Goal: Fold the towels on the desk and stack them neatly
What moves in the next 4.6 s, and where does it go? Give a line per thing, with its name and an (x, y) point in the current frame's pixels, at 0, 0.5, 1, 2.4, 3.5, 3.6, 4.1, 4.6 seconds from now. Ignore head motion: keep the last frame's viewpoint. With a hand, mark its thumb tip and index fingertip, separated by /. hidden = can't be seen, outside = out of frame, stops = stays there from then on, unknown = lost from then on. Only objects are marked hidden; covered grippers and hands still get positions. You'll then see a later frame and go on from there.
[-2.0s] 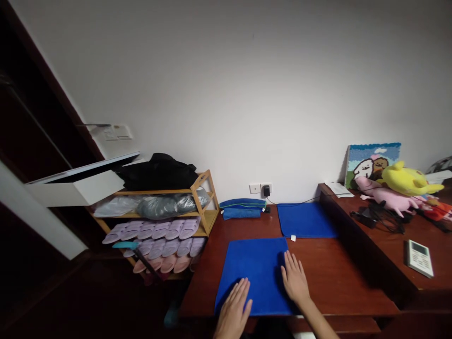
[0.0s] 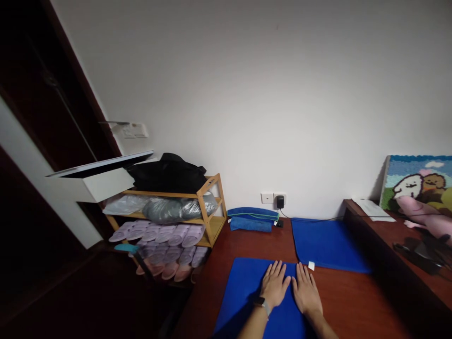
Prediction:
left hand: (289, 278)/(288, 265) (245, 263)/(241, 253) (295, 285)/(294, 268) (247, 285)/(240, 270) (288, 310)/(285, 287) (263, 306)/(258, 284) (241, 303)/(236, 282) (286, 324)/(283, 294)
right hand: (293, 279)/(297, 266) (293, 278)/(298, 265) (293, 281)/(296, 267) (296, 276)/(300, 265) (295, 306)/(299, 287) (295, 304)/(301, 287) (299, 322)/(305, 301) (300, 333)/(304, 308)

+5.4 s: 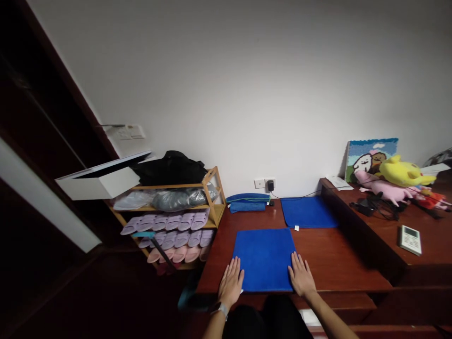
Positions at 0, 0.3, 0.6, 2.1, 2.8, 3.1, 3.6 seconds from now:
left hand: (241, 272)/(240, 258) (239, 270)/(240, 258) (236, 284)/(238, 282) (243, 292)/(246, 288) (239, 292)/(244, 292) stops
right hand: (289, 267)/(292, 254) (291, 279)/(294, 265) (292, 281)/(294, 266) (292, 282)/(294, 266) (293, 288)/(292, 271) (299, 294)/(294, 276) (306, 293)/(295, 280)

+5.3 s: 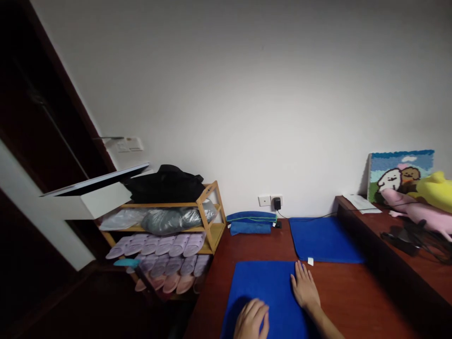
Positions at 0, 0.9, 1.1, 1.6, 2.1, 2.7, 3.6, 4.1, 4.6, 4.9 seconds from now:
left hand: (263, 314)/(271, 308) (248, 272)/(241, 261) (247, 270)/(241, 260) (296, 283)/(294, 267) (251, 276)/(244, 263) (251, 274)/(247, 260) (244, 316)/(238, 294) (254, 317)/(252, 296) outside/(309, 334) outside/(320, 335)
right hand: (292, 276)/(297, 264) (294, 276)/(298, 264) (293, 275)/(297, 263) (294, 279)/(294, 265) (294, 274)/(298, 262) (297, 297)/(300, 280) (299, 301)/(302, 284) outside/(291, 323) outside outside

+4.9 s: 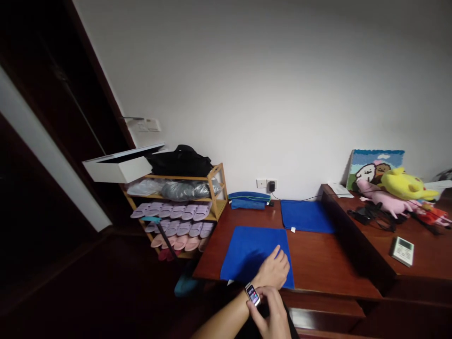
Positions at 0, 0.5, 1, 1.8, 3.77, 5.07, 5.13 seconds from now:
blue square towel: (256, 254) (256, 254) (256, 254) (256, 254) (260, 261) (268, 256) (264, 254)
left hand: (288, 274)/(287, 261) (275, 267)/(277, 261) (250, 257)/(251, 246) (281, 235)/(282, 228) (225, 273)/(229, 271) (244, 235)/(246, 237) (242, 234)/(244, 236)
right hand: (252, 302)/(255, 294) (270, 287)/(266, 280) (278, 242)/(280, 234) (277, 241)/(277, 232) (297, 284)/(291, 281) unknown

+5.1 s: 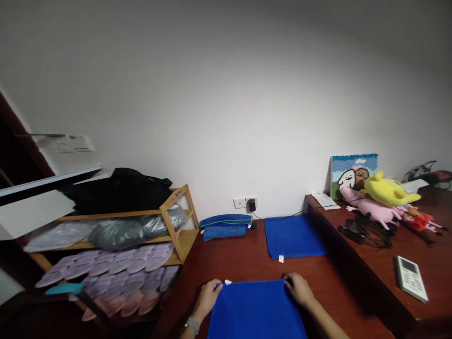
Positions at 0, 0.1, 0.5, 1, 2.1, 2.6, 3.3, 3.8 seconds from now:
blue square towel: (255, 310) (249, 307) (230, 296) (228, 293) (224, 297) (248, 313) (292, 219) (295, 248)
blue square towel: (293, 236) (293, 236) (293, 236) (293, 237) (294, 252) (294, 252) (294, 252) hidden
left hand: (221, 284)/(224, 286) (218, 281)/(220, 284) (200, 272)/(203, 273) (198, 267)/(200, 265) (194, 266)/(196, 268) (173, 296)/(178, 292) (257, 210)/(258, 210) (268, 274)/(273, 272)

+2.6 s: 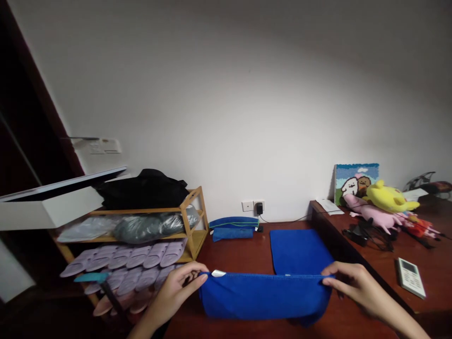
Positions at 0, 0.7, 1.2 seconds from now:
blue square towel: (266, 297) (301, 220) (302, 249)
left hand: (205, 275)/(206, 275) (268, 211)/(269, 210) (276, 273)/(280, 272)
right hand: (324, 281)/(322, 282) (334, 207)/(332, 206) (338, 272)/(335, 268)

